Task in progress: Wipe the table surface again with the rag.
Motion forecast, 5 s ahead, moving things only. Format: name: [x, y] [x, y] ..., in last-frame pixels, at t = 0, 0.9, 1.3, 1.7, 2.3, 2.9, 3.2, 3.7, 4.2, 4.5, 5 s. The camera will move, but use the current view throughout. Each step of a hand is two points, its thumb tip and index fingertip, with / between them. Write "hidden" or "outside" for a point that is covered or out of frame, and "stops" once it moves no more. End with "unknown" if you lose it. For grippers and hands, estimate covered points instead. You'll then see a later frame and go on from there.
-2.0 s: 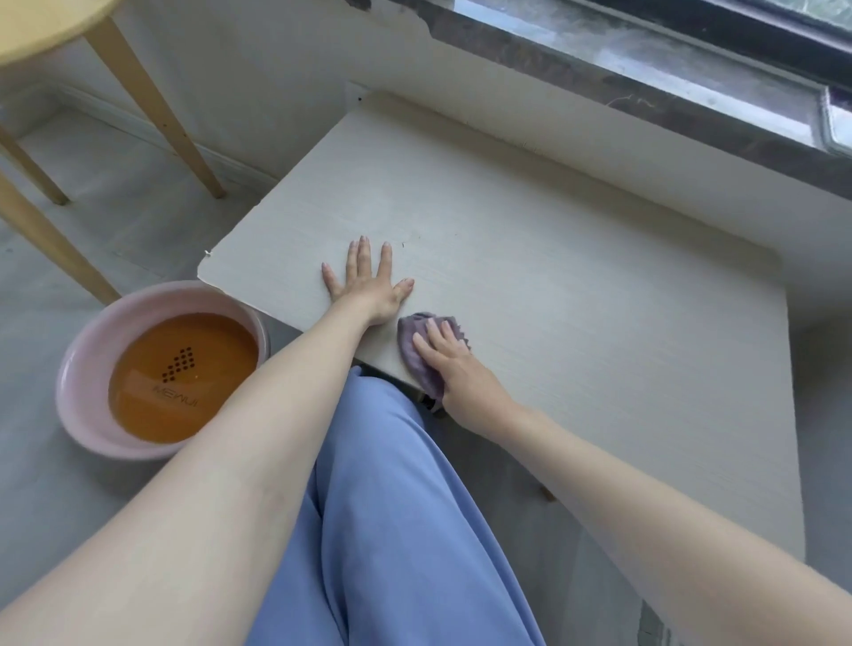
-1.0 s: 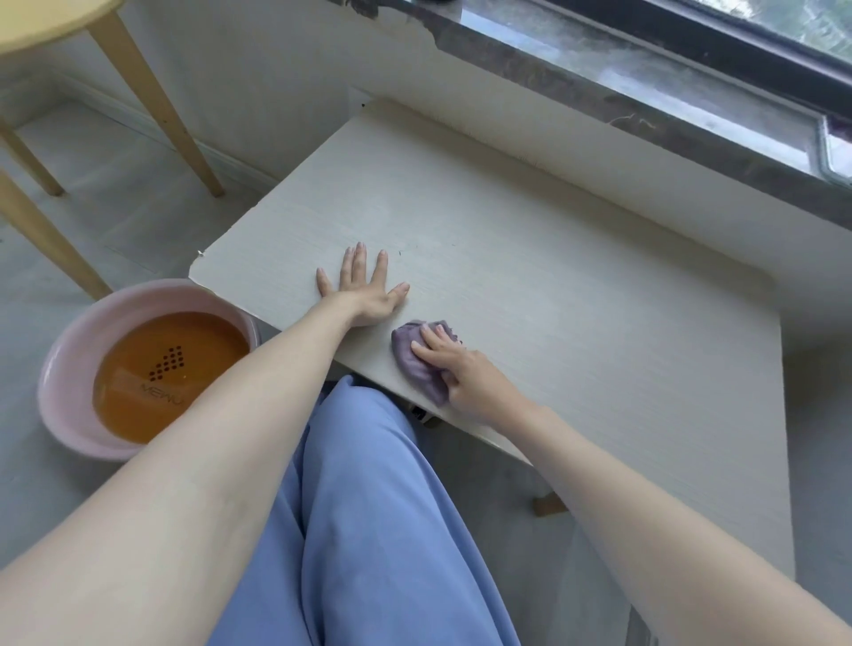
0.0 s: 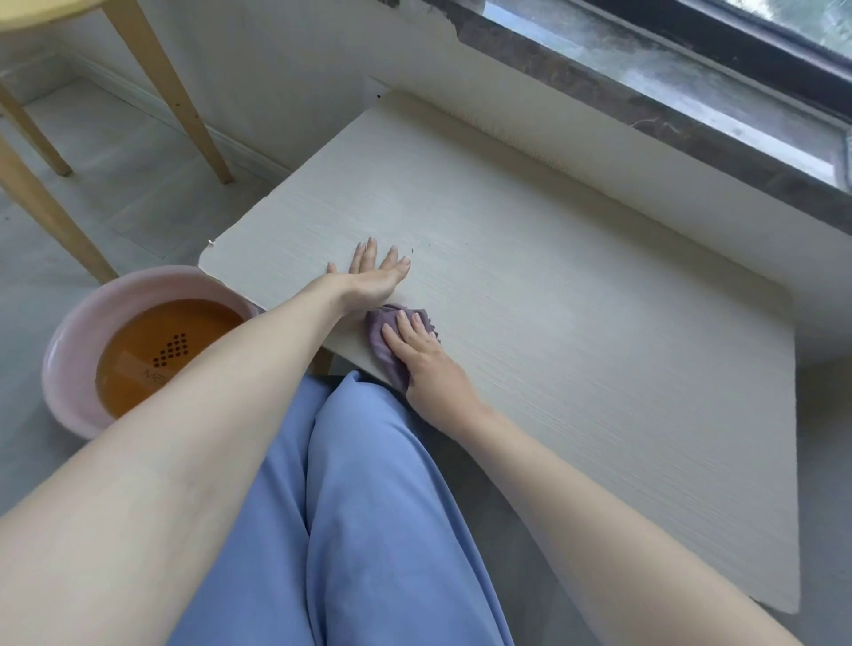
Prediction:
purple rag: [398, 341] [441, 287] [459, 275] [471, 255] [452, 268] [472, 233] [491, 217] [482, 206] [492, 188] [474, 181] [502, 165]
left hand: [405, 265]/[394, 252] [410, 266]/[396, 254] [418, 276]/[394, 251] [418, 277]/[394, 247] [420, 287]/[392, 248] [421, 205]/[408, 179] [447, 197]/[433, 171] [447, 199]/[433, 177] stops
right hand: [403, 362]/[385, 316] [434, 302]/[438, 263] [450, 289]/[458, 253] [469, 280]/[468, 240] [461, 287]/[446, 246] [466, 254]/[471, 214] [480, 233]/[491, 198] [477, 226]/[481, 188] [497, 207]/[492, 175] [475, 199]/[473, 163] [495, 180]/[499, 154]

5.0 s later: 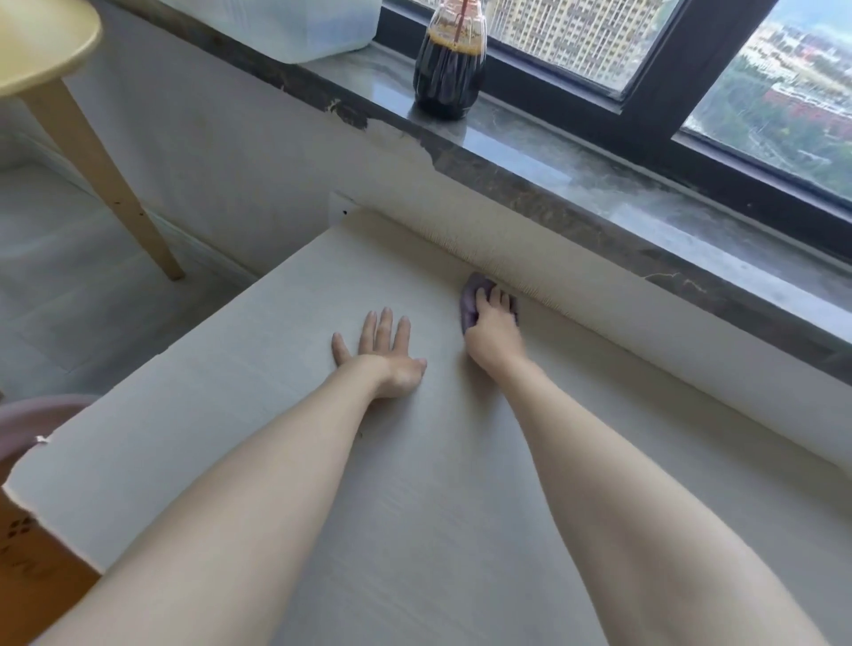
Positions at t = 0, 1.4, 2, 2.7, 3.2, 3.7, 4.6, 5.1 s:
purple rag: [486, 301] [510, 364] [490, 480] outside outside [261, 558] [288, 592] [331, 482]
left hand: [419, 351]/[402, 318] [418, 351]/[398, 326] [438, 416]/[427, 389] [459, 598]/[453, 589] outside/[449, 617] [308, 560]/[306, 525] [286, 614]/[316, 529] [338, 501]/[347, 439]
right hand: [477, 320]/[482, 287] [510, 395]/[509, 344] [499, 514]/[488, 446] outside outside [397, 572]/[370, 576] [345, 590]/[404, 488] [364, 556]/[402, 518]

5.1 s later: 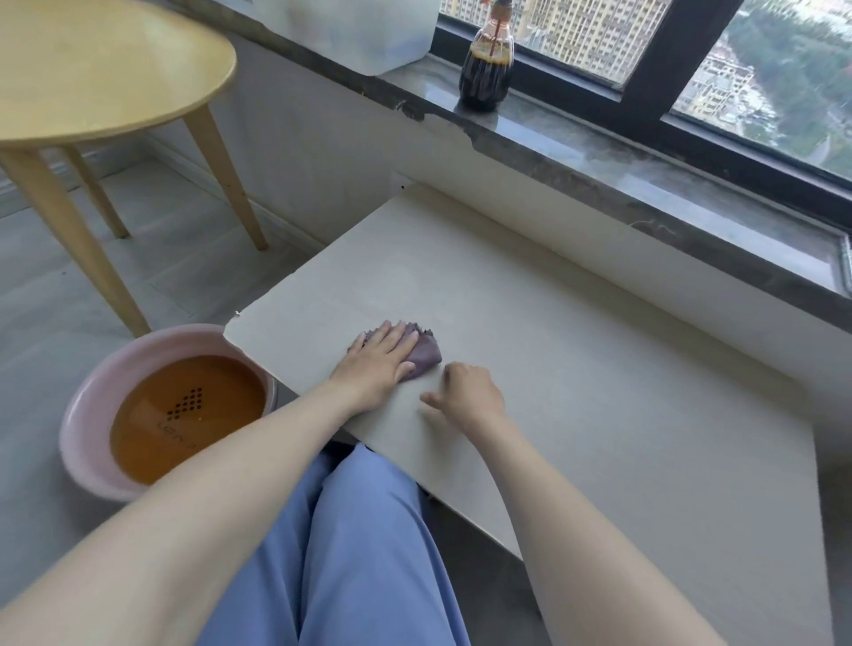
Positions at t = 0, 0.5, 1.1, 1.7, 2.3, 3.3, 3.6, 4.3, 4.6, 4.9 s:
purple rag: [403, 352] [424, 346] [440, 311] [463, 305] [473, 267] [488, 238] [495, 241] [474, 235] [468, 238] [448, 229]
left hand: [408, 361]/[412, 328] [427, 352]/[434, 323] [445, 317]/[449, 292] [465, 310]/[473, 288] [476, 269]/[479, 253] [490, 241]/[495, 229] [498, 243]/[504, 228] [474, 236]/[478, 219] [472, 240]/[474, 225] [456, 234]/[458, 220]
right hand: [426, 389]/[449, 377] [464, 342]/[474, 350] [490, 335]/[491, 324] [505, 297]/[518, 281] [506, 270]/[525, 254] [476, 288]/[527, 254] [471, 288]/[510, 272] [477, 287]/[513, 276] [476, 287]/[516, 275] [477, 288]/[520, 270]

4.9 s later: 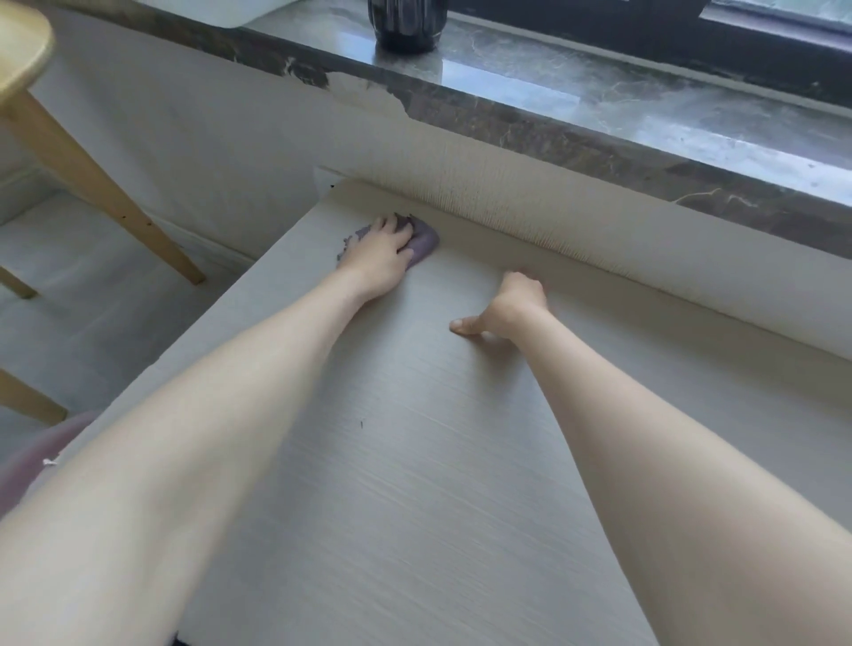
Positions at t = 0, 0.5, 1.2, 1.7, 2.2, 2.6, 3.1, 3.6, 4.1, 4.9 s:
purple rag: [395, 242] [397, 269] [385, 298] [350, 302] [342, 383] [296, 408] [258, 377] [279, 449] [231, 465] [181, 496]
left hand: [407, 248]/[409, 225] [396, 273]/[404, 243] [383, 303]/[395, 269] [358, 309]/[362, 276] [342, 393]/[357, 348] [293, 421]/[311, 371] [268, 389]/[274, 342] [288, 470]/[301, 410] [233, 484]/[248, 423] [193, 518]/[211, 451]
right hand: [447, 326]/[508, 285] [446, 327]/[512, 284] [447, 325]/[513, 279] [446, 317]/[474, 295] [366, 458]/[445, 387] [323, 510]/[417, 419] [319, 512]/[413, 419] [322, 511]/[415, 418] [320, 513]/[411, 425] [323, 510]/[409, 426]

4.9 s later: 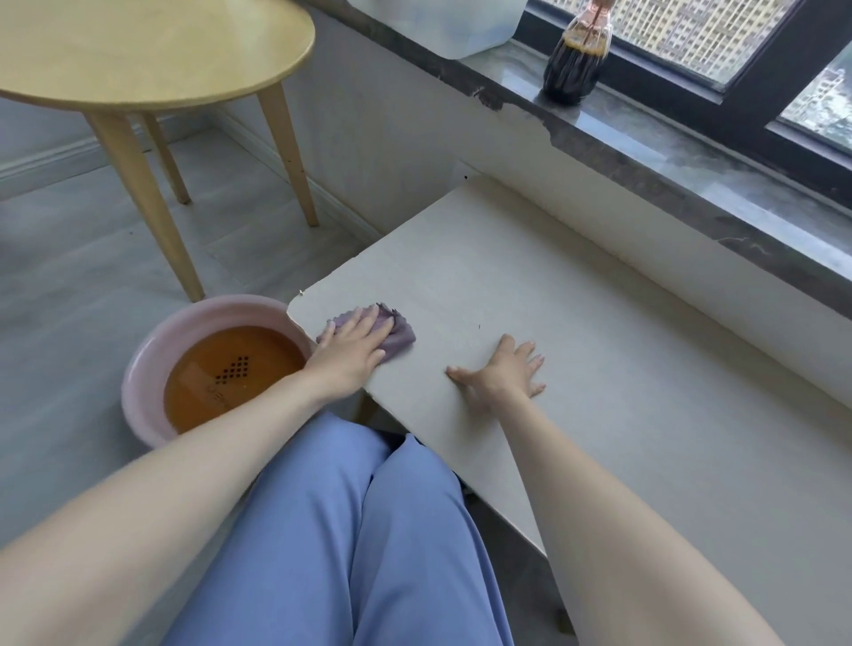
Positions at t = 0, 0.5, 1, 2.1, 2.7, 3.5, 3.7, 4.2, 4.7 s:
purple rag: [374, 333] [356, 315] [353, 277] [398, 250] [431, 243] [458, 231] [458, 209] [478, 202] [495, 213]
left hand: [382, 345]/[392, 314] [361, 322]/[368, 293] [358, 285]/[359, 260] [398, 258]/[403, 235] [431, 250]/[439, 229] [458, 236]/[466, 216] [458, 215]/[463, 197] [484, 208]/[486, 191] [501, 217]/[504, 199]
right hand: [450, 367]/[507, 338] [449, 368]/[507, 340] [449, 369]/[508, 341] [457, 284]/[506, 255] [470, 276]/[523, 244] stops

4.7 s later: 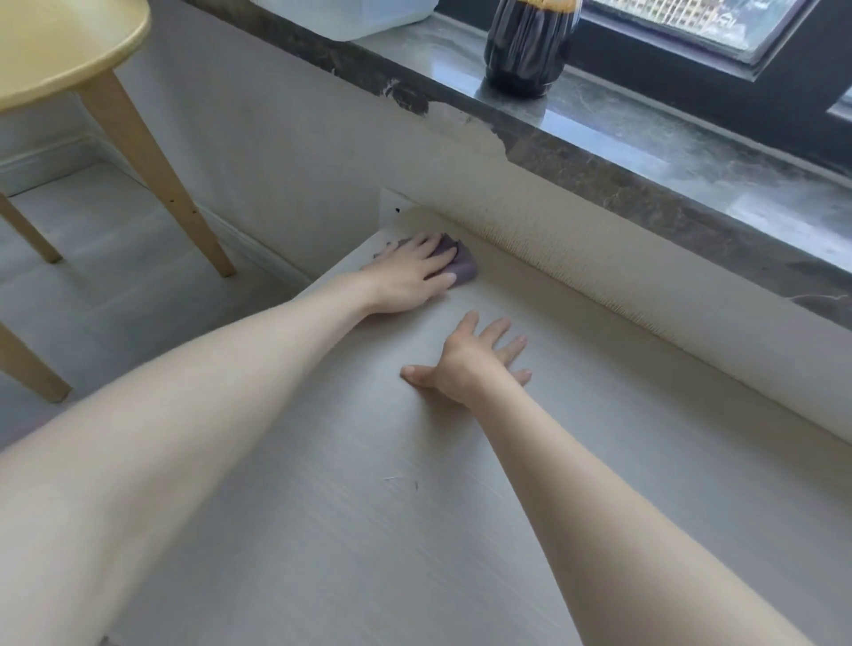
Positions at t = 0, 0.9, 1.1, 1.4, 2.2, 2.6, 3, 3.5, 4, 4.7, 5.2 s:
purple rag: [437, 262] [481, 270] [522, 300] [542, 343] outside outside outside outside hidden outside outside
left hand: [446, 269]/[448, 240] [497, 280]/[501, 251] [538, 310]/[543, 280] [558, 362]/[564, 326] outside/[539, 617] outside outside outside unknown
right hand: [402, 370]/[479, 310] [417, 362]/[488, 312] [519, 371]/[557, 344] [606, 442]/[616, 428] outside outside outside outside unknown

